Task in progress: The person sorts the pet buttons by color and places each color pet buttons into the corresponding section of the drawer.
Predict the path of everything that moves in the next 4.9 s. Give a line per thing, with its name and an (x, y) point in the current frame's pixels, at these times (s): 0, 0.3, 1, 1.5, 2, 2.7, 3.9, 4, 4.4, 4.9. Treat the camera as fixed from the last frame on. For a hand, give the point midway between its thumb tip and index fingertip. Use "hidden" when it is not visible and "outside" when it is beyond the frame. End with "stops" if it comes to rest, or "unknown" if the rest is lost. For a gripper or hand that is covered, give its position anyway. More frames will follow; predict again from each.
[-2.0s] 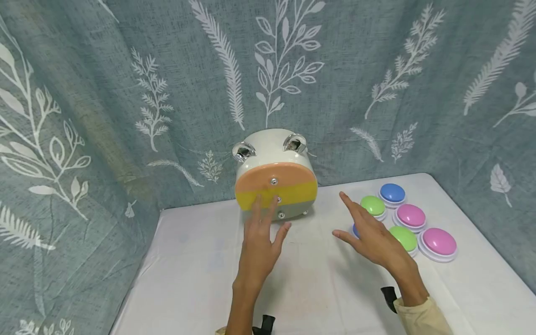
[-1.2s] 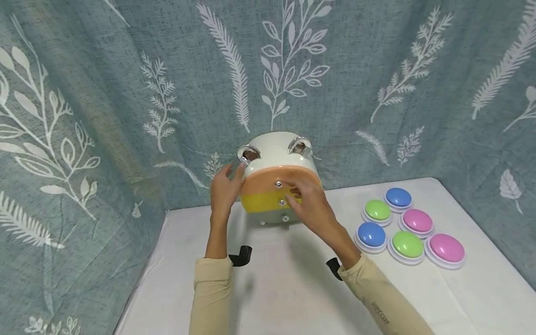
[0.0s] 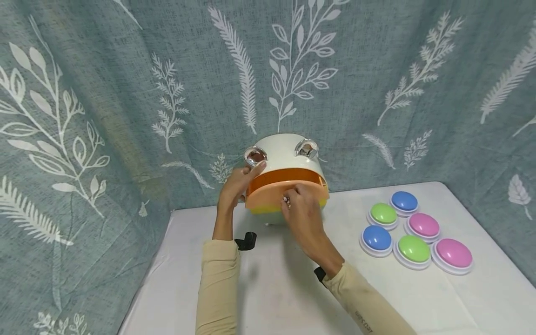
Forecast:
green pet button: (384, 215) (384, 215) (384, 215) (383, 214) (382, 214) (380, 214) (352, 180) (343, 179) (308, 175) (280, 181)
right hand: (272, 198) (273, 208) (285, 202) (342, 190) (363, 207) (362, 211) (333, 177) (325, 177) (291, 174) (263, 178)

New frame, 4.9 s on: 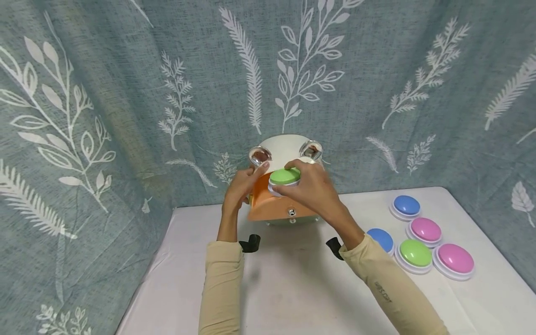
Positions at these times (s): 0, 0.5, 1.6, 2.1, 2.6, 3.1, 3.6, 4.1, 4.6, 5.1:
green pet button: (285, 181) (271, 188) (271, 194) stops
green pet button: (415, 255) (415, 255) (415, 255) (415, 255) (415, 255) (415, 251) (414, 249) (404, 222) (374, 194) (317, 182)
right hand: (268, 178) (255, 188) (259, 180) (337, 171) (373, 222) (390, 246) (393, 241) (384, 219) (356, 190) (302, 176)

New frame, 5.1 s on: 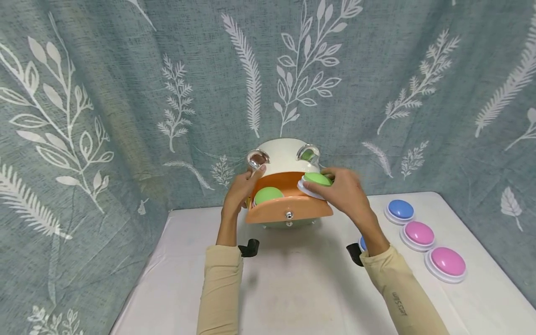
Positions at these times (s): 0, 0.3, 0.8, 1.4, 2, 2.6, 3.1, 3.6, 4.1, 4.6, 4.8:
orange drawer: (289, 199) (289, 199) (289, 199) (289, 199) (289, 199) (287, 189) (286, 184) stops
green pet button: (316, 184) (307, 186) (304, 191) (306, 193) (307, 193) hidden hidden hidden hidden hidden hidden
right hand: (300, 179) (290, 183) (288, 191) (294, 188) (275, 214) (272, 195) (272, 188) (272, 188) (274, 188) (275, 206) (273, 206)

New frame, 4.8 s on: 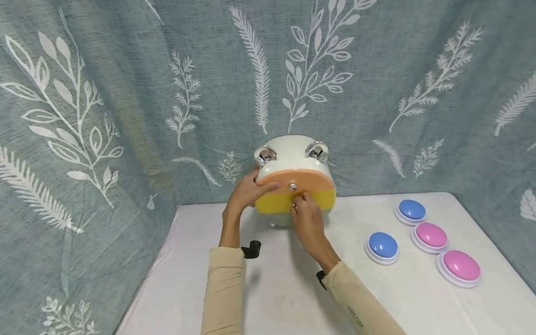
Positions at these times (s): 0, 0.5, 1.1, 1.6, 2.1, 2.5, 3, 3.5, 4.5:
yellow drawer: (291, 202) (292, 205) (293, 208) (294, 210) (296, 214) stops
right hand: (280, 204) (281, 208) (282, 213) (281, 220) (282, 226) (281, 229) (281, 229) (295, 228) (358, 214)

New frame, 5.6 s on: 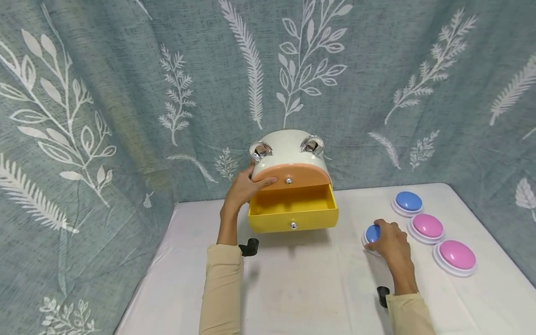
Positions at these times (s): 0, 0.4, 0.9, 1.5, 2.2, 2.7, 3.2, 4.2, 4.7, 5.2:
blue pet button: (375, 237) (375, 237) (378, 224) (382, 206) (358, 200) (288, 199) (270, 201) (265, 209) (270, 208) (270, 208)
right hand: (358, 233) (359, 233) (363, 221) (365, 202) (341, 196) (275, 197) (254, 195) (256, 207) (259, 198) (322, 173)

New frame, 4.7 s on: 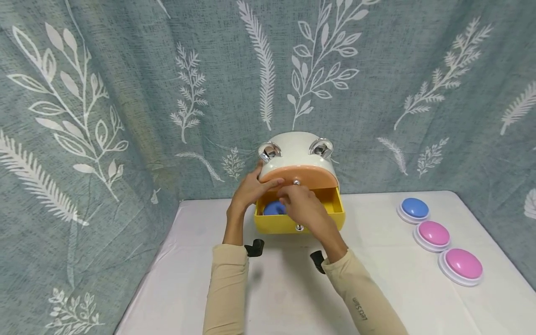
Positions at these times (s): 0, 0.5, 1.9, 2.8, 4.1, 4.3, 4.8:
blue pet button: (415, 209) (415, 209) (408, 207) (398, 196) (346, 193) (333, 193) (319, 198)
right hand: (268, 199) (332, 175) (393, 207) (381, 192) (326, 189) (315, 191) (302, 195)

